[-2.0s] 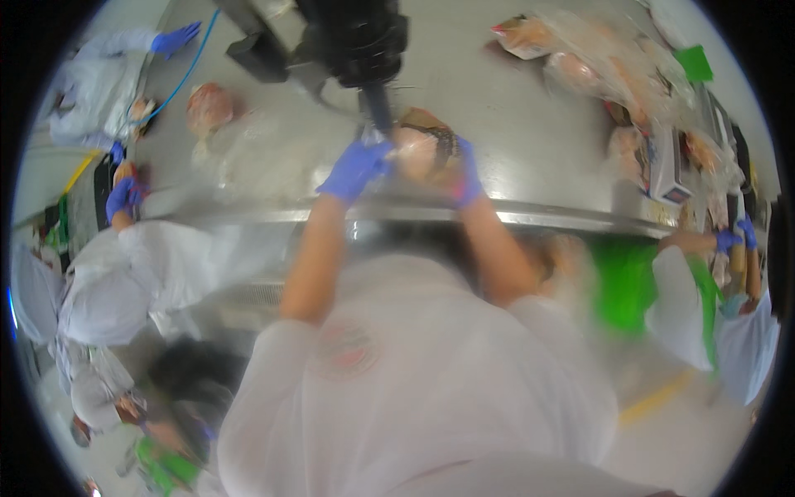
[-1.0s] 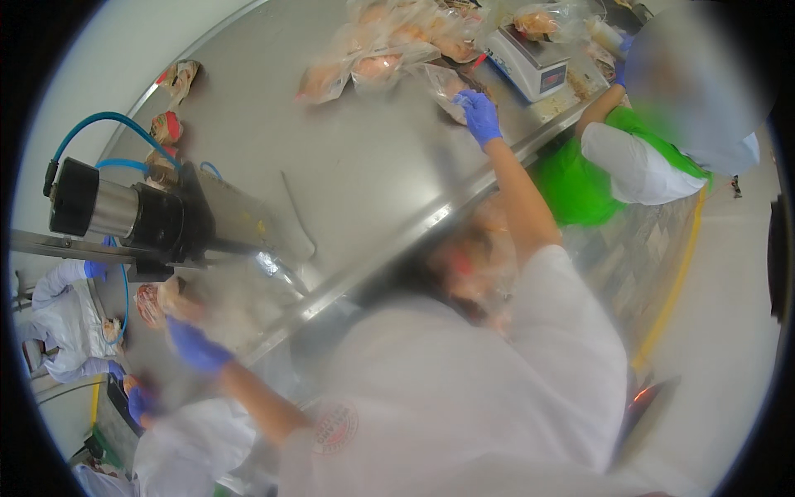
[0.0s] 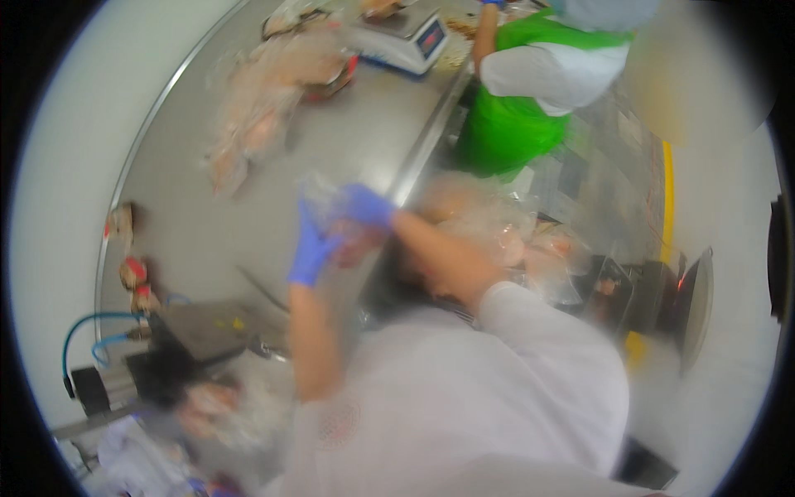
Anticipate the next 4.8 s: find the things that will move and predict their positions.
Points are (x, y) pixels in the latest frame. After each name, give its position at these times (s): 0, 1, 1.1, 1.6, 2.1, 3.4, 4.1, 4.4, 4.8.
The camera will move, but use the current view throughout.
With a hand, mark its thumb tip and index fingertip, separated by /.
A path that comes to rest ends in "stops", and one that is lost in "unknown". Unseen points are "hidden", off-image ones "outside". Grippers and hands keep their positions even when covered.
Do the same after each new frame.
bagged ham with gold and red label: (352, 236) (330, 234) (318, 237) (318, 262) (312, 279) (287, 243) (290, 266) (314, 298) (294, 320)
left hand: (342, 232)/(319, 199) (302, 240)/(294, 227) (302, 242)/(295, 232) (304, 261)/(303, 256) (302, 275)/(304, 263) (252, 261)/(262, 247) (262, 276)/(274, 253) (286, 291)/(295, 277) (270, 338)/(275, 333)
right hand: (333, 223)/(328, 208) (293, 253)/(291, 246) (290, 265)/(287, 255) (306, 242)/(300, 239) (305, 259)/(299, 258) (300, 254)/(293, 208) (316, 261)/(302, 218) (331, 304)/(290, 291) (297, 301)/(289, 291)

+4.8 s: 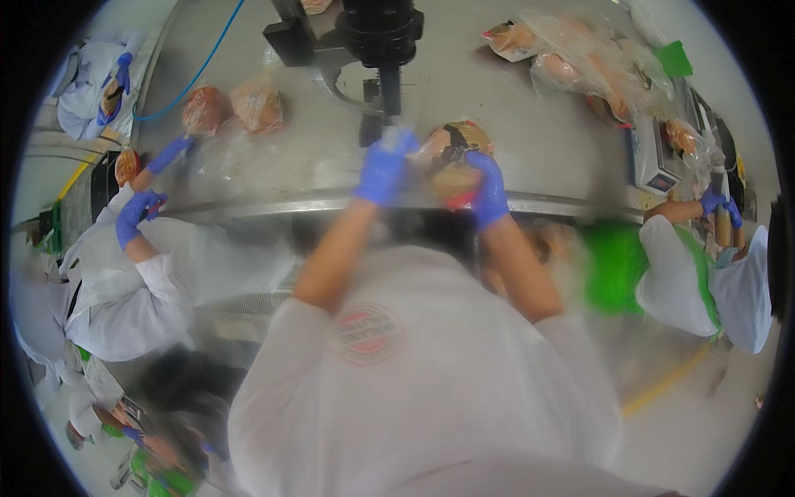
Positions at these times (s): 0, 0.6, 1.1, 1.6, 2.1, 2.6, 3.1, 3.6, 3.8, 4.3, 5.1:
bagged ham with gold and red label: (456, 162) (431, 131) (427, 134) (431, 152) (315, 190) (232, 149) (220, 173) stops
bagged ham with gold and red label: (512, 40) (512, 40) (512, 40) (512, 40) (512, 40) (511, 52) (482, 159) (474, 162) (474, 156) (487, 163) (471, 169)
left hand: (408, 140)/(409, 143) (376, 123)/(370, 116) (374, 123)/(370, 127) (382, 144)/(381, 145) (257, 159)/(257, 173) (265, 136)/(270, 126) (482, 150)/(468, 123) (468, 142)/(466, 138) (465, 127)/(466, 127) (463, 160)/(462, 144) (462, 158)/(464, 153)
right hand: (469, 157)/(464, 143) (436, 122)/(439, 117) (437, 117)/(426, 115) (447, 119)/(424, 121) (519, 70)/(540, 55) (506, 63)/(510, 74) (488, 136)/(496, 119) (486, 139)/(481, 122) (480, 144)/(493, 118) (452, 162)/(458, 137) (489, 160)/(485, 148)

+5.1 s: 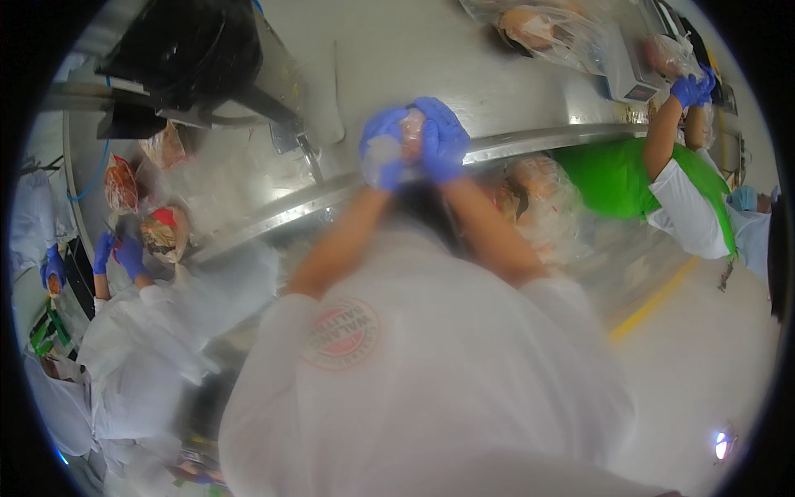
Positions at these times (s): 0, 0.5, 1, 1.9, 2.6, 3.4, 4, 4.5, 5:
bagged ham with gold and red label: (414, 134) (408, 125) (458, 118) (466, 92) (443, 113) (353, 108) (352, 112) (370, 127) (215, 197)
left hand: (400, 123)/(402, 114) (385, 107)/(389, 101) (422, 104)/(443, 93) (400, 55)/(421, 58) (373, 75)/(405, 72) (290, 116)/(285, 110) (287, 118)/(290, 125) (300, 130)/(308, 136) (162, 220)/(158, 211)
right hand: (432, 118)/(424, 103) (422, 108)/(424, 85) (478, 137)/(474, 117) (458, 119)/(512, 64) (452, 127)/(470, 68) (358, 83)/(340, 91) (364, 83)/(337, 94) (362, 94)/(336, 107) (450, 58)/(469, 51)

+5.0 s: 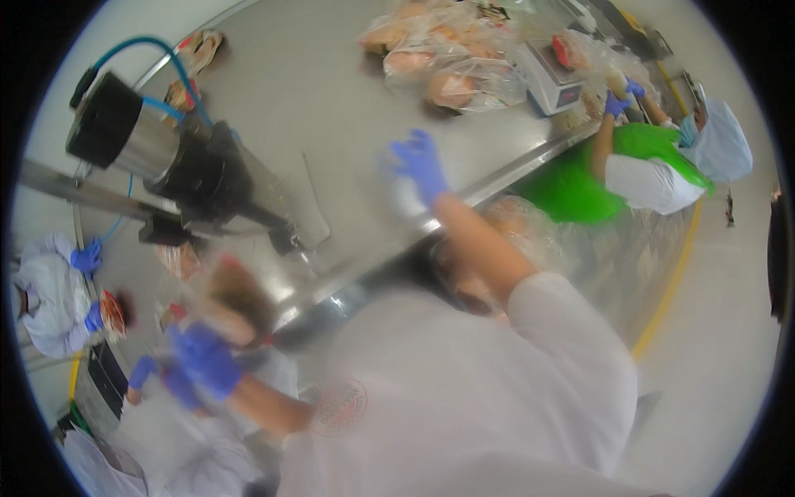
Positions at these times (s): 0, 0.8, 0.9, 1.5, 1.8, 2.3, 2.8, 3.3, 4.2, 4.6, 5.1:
bagged ham with gold and red label: (236, 302) (201, 262) stops
bagged ham with gold and red label: (456, 89) (408, 133) (402, 151) (390, 213) (390, 201) (383, 201) (372, 215) (386, 199) (404, 158) (394, 155) (394, 176)
left hand: (194, 322)/(189, 315) (317, 268)/(314, 247) (362, 248)/(347, 225) (409, 203)/(402, 173) (402, 215)/(387, 183) (372, 184)/(371, 184) (351, 207)/(358, 199) (339, 188)/(355, 181) (350, 123)/(373, 120) (329, 138)/(349, 146) (326, 165)/(336, 163)
right hand: (395, 147)/(410, 134) (436, 132)/(434, 135) (445, 142)/(442, 145) (399, 195)/(395, 164) (395, 176)/(389, 173) (393, 182)/(388, 166) (382, 192)/(374, 181) (405, 189)/(388, 187) (425, 168)/(416, 135) (420, 183)/(436, 131) (422, 198)/(428, 148)

